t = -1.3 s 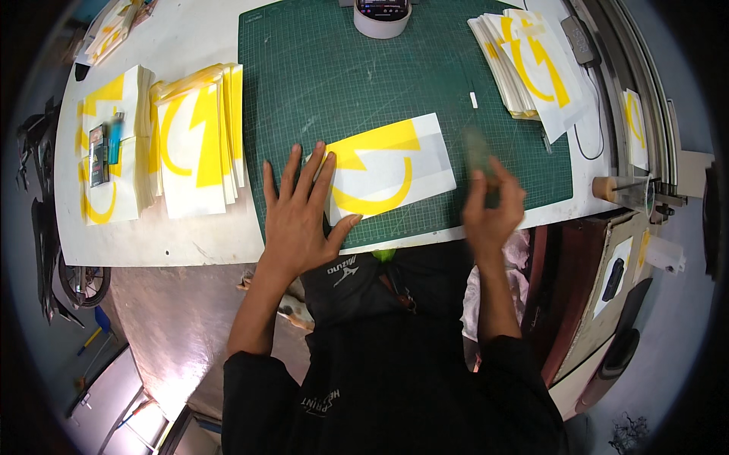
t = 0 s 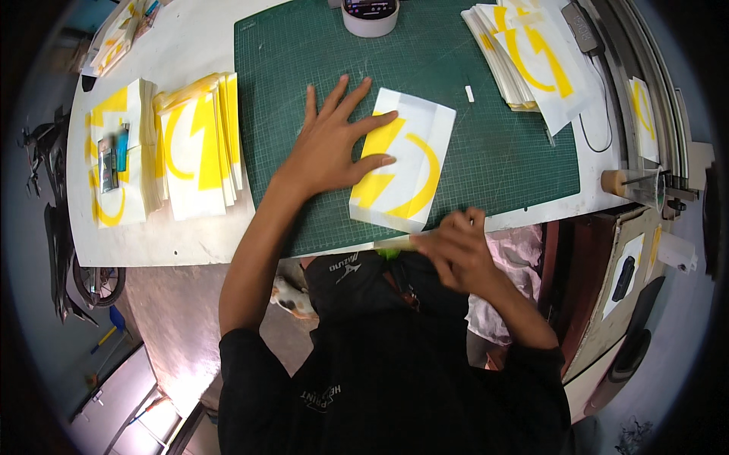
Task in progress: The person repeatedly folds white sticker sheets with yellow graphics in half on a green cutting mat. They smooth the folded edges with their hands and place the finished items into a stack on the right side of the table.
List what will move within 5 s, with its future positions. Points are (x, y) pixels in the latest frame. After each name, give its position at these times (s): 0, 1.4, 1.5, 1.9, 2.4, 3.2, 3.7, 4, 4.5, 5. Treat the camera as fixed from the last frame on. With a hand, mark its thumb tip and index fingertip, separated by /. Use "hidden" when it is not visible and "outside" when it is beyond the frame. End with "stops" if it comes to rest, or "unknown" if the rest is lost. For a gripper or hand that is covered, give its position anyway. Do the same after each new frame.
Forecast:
white sheet with yellow graphic: (402, 159) (368, 150) (362, 152) (376, 210) (197, 160) stops
white sheet with yellow graphic: (544, 63) (544, 63) (544, 63) (544, 63) (545, 60) (361, 190) (388, 203) (396, 223) (389, 204) (362, 154)
clear plastic ruler strip: (406, 243) (493, 137) stops
left hand: (387, 161)/(387, 118) (385, 195)/(376, 138) (376, 189)/(362, 141) (359, 201)/(345, 166) (167, 159)/(130, 153) (284, 189)/(323, 181) (311, 197)/(327, 182) (326, 203)/(345, 201) (344, 196)/(339, 184) (305, 177)/(280, 110)
right hand: (437, 240)/(428, 229) (491, 160)/(504, 140) (481, 164)/(497, 143) (428, 191)/(435, 164) (549, 125)/(551, 115) (442, 183)/(449, 154) (468, 217)/(458, 189) (484, 262)/(427, 221) (457, 180)/(412, 161) (413, 191)/(418, 156)

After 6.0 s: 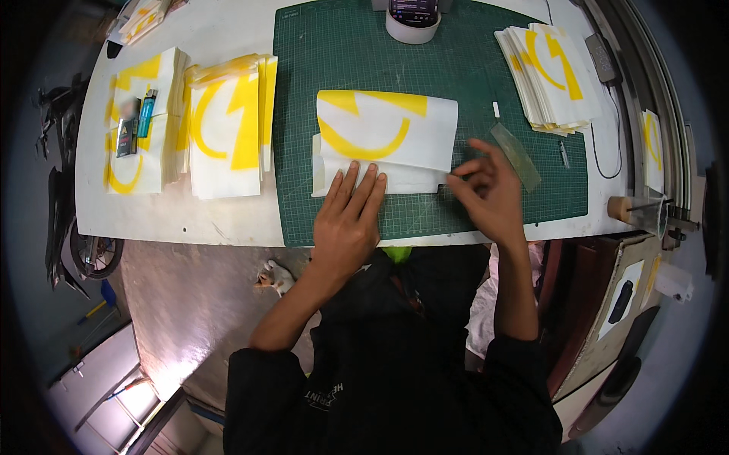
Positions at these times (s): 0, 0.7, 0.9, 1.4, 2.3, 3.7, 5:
white sheet with yellow graphic: (385, 141) (385, 156) (384, 157) (386, 157) (396, 160) (390, 163) (394, 153)
left hand: (365, 206)/(381, 176) (367, 225)/(370, 194) (365, 234)/(359, 194) (388, 231)/(382, 191) (374, 217)/(386, 193) (355, 223)/(378, 129) (407, 188)/(395, 116)
right hand: (448, 178)/(458, 165) (425, 220)/(426, 205) (411, 228)/(416, 211) (439, 233)/(444, 213) (409, 216)/(407, 196) (430, 224)/(416, 129) (398, 255)/(417, 209)

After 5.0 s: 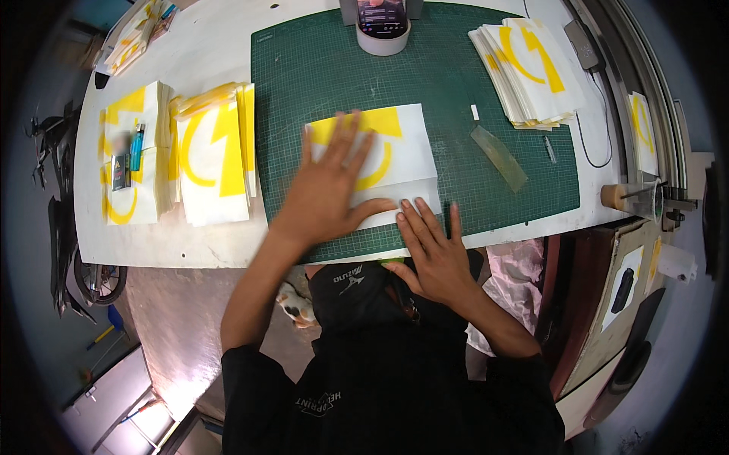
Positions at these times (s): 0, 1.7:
left hand: (388, 201)/(370, 131) (345, 241)/(323, 136)
right hand: (388, 266)/(402, 220) (439, 221)/(395, 126)

